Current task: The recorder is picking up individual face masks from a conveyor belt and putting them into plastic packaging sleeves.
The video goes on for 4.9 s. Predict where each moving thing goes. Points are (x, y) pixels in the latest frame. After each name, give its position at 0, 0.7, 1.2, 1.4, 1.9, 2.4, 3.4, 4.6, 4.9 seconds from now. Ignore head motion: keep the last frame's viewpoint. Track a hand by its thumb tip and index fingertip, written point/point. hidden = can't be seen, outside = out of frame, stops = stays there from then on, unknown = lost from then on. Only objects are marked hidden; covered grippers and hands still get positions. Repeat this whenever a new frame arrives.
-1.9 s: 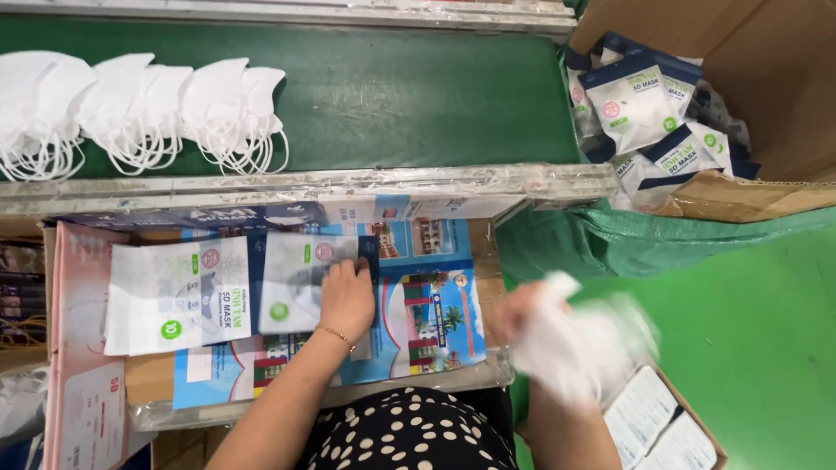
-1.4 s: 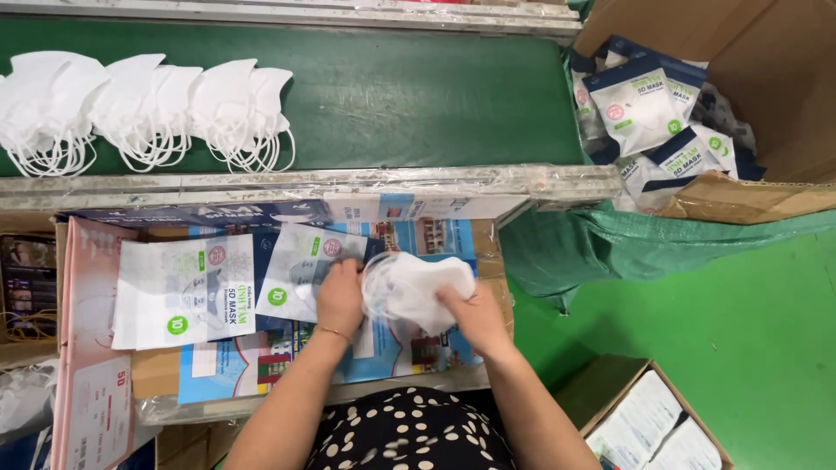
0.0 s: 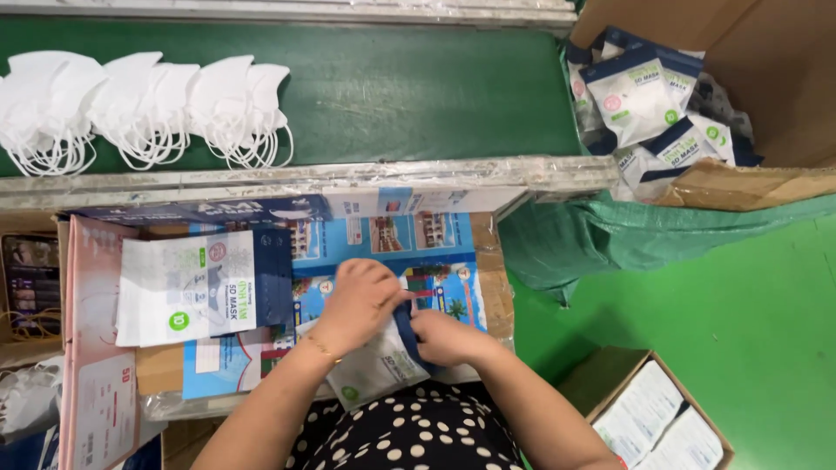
stack of white face masks: (239, 104) (239, 104) (339, 90) (438, 241) (414, 291) (496, 286) (367, 267) (367, 334) (371, 306)
white and navy mask pouch: (376, 358) (396, 326) (633, 94) stops
white and navy mask pouch: (202, 287) (202, 287) (202, 287) (202, 287) (202, 287) (191, 291) (284, 265) (273, 276) (306, 269)
left hand: (406, 295)/(397, 293) (398, 293)/(393, 284) (331, 127)/(328, 117) (410, 264)/(414, 242) (403, 308)/(409, 251) (277, 281)/(268, 259) (346, 284)/(339, 273) (354, 270)/(341, 265) (378, 284)/(365, 271)
right hand: (415, 348)/(407, 345) (428, 303)/(429, 301) (489, 263)/(486, 241) (462, 269)/(478, 224) (400, 314)/(404, 271) (473, 284)/(466, 276) (354, 274)/(349, 275) (384, 349)/(378, 330) (389, 299)/(402, 273)

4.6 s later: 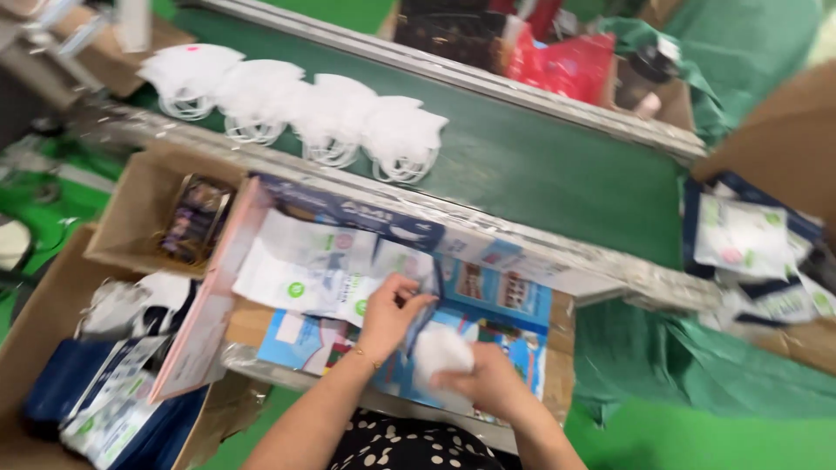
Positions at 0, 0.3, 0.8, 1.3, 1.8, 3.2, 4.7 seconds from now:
stack of white face masks: (441, 359) (453, 336) (475, 312) hidden hidden hidden hidden
stack of white face masks: (402, 134) (402, 134) (402, 134) (402, 134) (402, 134) (467, 328) (487, 333)
white and navy mask pouch: (398, 277) (442, 278) (440, 295) (441, 368) (464, 376) (813, 286) (813, 286)
left hand: (432, 302)/(422, 293) (453, 322)/(446, 305) (451, 310)/(443, 310) (476, 344)/(469, 334) (470, 339)/(466, 329) (447, 330)/(453, 266) (365, 282)/(363, 276)
right hand: (436, 384)/(434, 365) (457, 339)/(475, 321) (459, 346)/(457, 326) (457, 378)/(448, 361) (472, 348)/(470, 343) (486, 340)/(496, 322) (510, 330)/(509, 341)

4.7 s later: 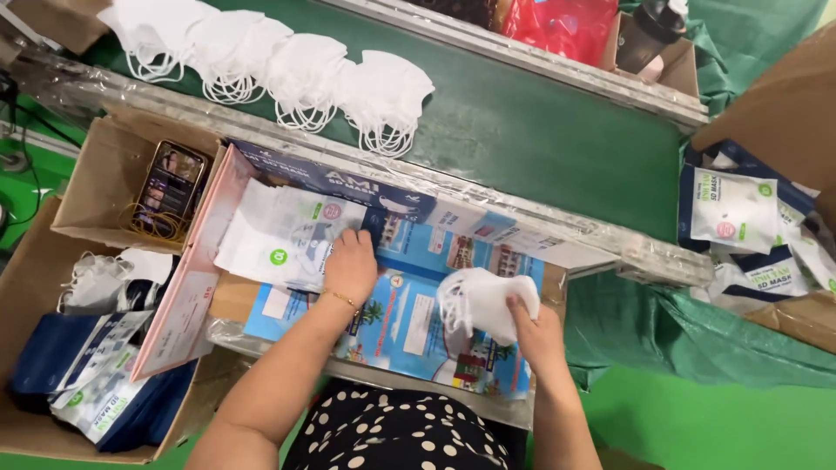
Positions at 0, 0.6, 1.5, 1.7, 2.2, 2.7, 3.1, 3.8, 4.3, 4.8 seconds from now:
stack of white face masks: (487, 303) (427, 316) hidden hidden hidden hidden hidden hidden hidden hidden
stack of white face masks: (385, 98) (385, 98) (385, 98) (385, 98) (396, 92) (482, 276) (441, 307) (456, 306) (486, 292) (421, 301)
white and navy mask pouch: (294, 239) (394, 249) (457, 327) (456, 332) (597, 183) (668, 129) stops
white and navy mask pouch: hidden (350, 237) (350, 237) (350, 237) (350, 237) (350, 237) (350, 237) (350, 237) (318, 238) (415, 232)
left hand: (363, 252)/(361, 245) (425, 316)/(422, 293) (437, 313)/(438, 298) (448, 312)/(443, 307) (421, 144)/(408, 79) (468, 299)/(471, 253) (419, 313)/(448, 277) (433, 318)/(457, 283) (351, 253)/(349, 245) (414, 305)/(408, 291)
right hand: (510, 299)/(508, 311) (434, 303)/(443, 292) (445, 340)/(439, 320) (447, 327)/(445, 315) (550, 278)/(534, 259) (498, 301)/(503, 278) (440, 319)/(452, 285) (454, 310)/(450, 292) (488, 300)/(485, 301) (430, 295)/(437, 283)

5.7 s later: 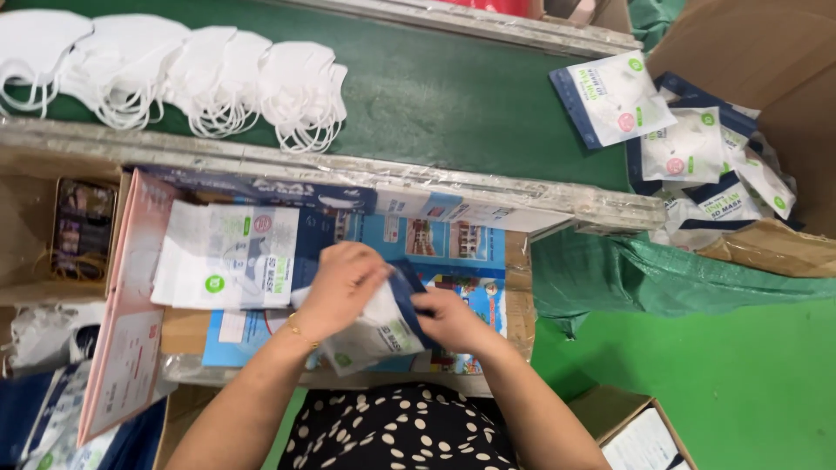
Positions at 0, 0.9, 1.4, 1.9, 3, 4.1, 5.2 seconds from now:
stack of white face masks: (302, 91) (304, 82) (456, 257) (413, 282) (362, 308) (427, 270) hidden
white and navy mask pouch: (374, 320) (528, 161) (660, 164) stops
white and navy mask pouch: (239, 256) (239, 256) (239, 256) (239, 256) (334, 238) (352, 256) (387, 333)
left hand: (382, 266)/(380, 268) (349, 148)/(322, 90) (428, 276)/(435, 242) (397, 295)/(412, 247) (346, 262)/(342, 259) (400, 274)/(397, 266) (395, 293)/(386, 287)
right hand: (408, 320)/(399, 314) (526, 234)/(511, 226) (469, 278)/(490, 240) (404, 305)/(411, 267) (385, 318)/(382, 296) (424, 265)/(425, 261) (407, 299)/(403, 293)

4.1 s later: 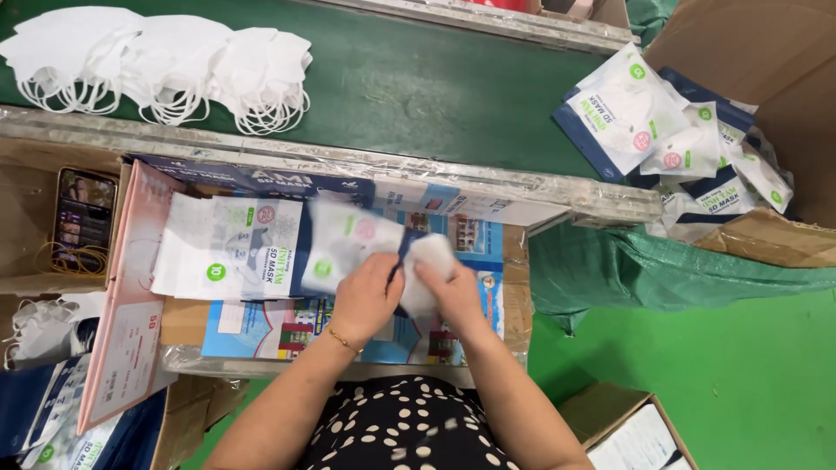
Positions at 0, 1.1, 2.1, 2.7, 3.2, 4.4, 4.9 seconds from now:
stack of white face masks: (263, 76) (263, 76) (446, 253) (431, 279) (420, 282) (443, 302) (363, 301)
white and navy mask pouch: (353, 251) (400, 329) (637, 109) stops
white and navy mask pouch: (242, 248) (242, 248) (242, 248) (242, 248) (242, 248) (253, 249) (330, 242)
left hand: (400, 271)/(397, 263) (395, 290)/(386, 283) (412, 287)/(413, 235) (404, 287)/(420, 256) (388, 298)/(410, 252) (313, 256)/(309, 238) (363, 283)/(360, 275)
right hand: (425, 263)/(425, 259) (407, 296)/(403, 290) (458, 276)/(463, 251) (416, 301)/(419, 276) (414, 307)/(418, 275) (467, 295)/(460, 284) (384, 292)/(385, 279)

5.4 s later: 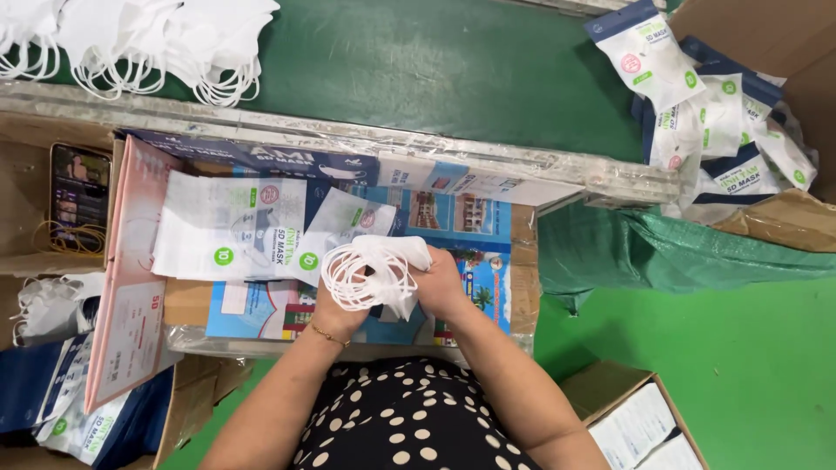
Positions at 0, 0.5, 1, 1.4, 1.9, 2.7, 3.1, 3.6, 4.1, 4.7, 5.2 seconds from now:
stack of white face masks: (376, 270) (379, 269) (413, 248) (406, 270) hidden hidden hidden hidden hidden hidden hidden
stack of white face masks: (219, 44) (219, 44) (219, 44) (219, 44) (219, 44) (219, 44) (219, 44) (374, 58) (417, 252) (407, 269) (415, 278)
white and navy mask pouch: (342, 230) (349, 230) (343, 238) (377, 294) (392, 289) (387, 301) (403, 262) (737, 95) stops
left hand: (375, 270)/(378, 267) (378, 274)/(376, 259) (388, 264)/(385, 255) (384, 247)/(381, 246) (386, 256)/(382, 244) (402, 273)/(389, 263) (387, 230)/(386, 230) (355, 86)/(359, 62) (399, 289)/(403, 226) (381, 276)/(398, 223) (394, 292)/(414, 249)
right hand: (390, 266)/(387, 253) (392, 265)/(391, 254) (405, 256)/(403, 240) (405, 295)/(399, 287) (413, 280)/(412, 266) (409, 279)/(410, 258) (450, 252)/(450, 251) (493, 241)/(489, 222) (418, 288)/(432, 243) (419, 279)/(423, 241) (418, 281)/(405, 266)

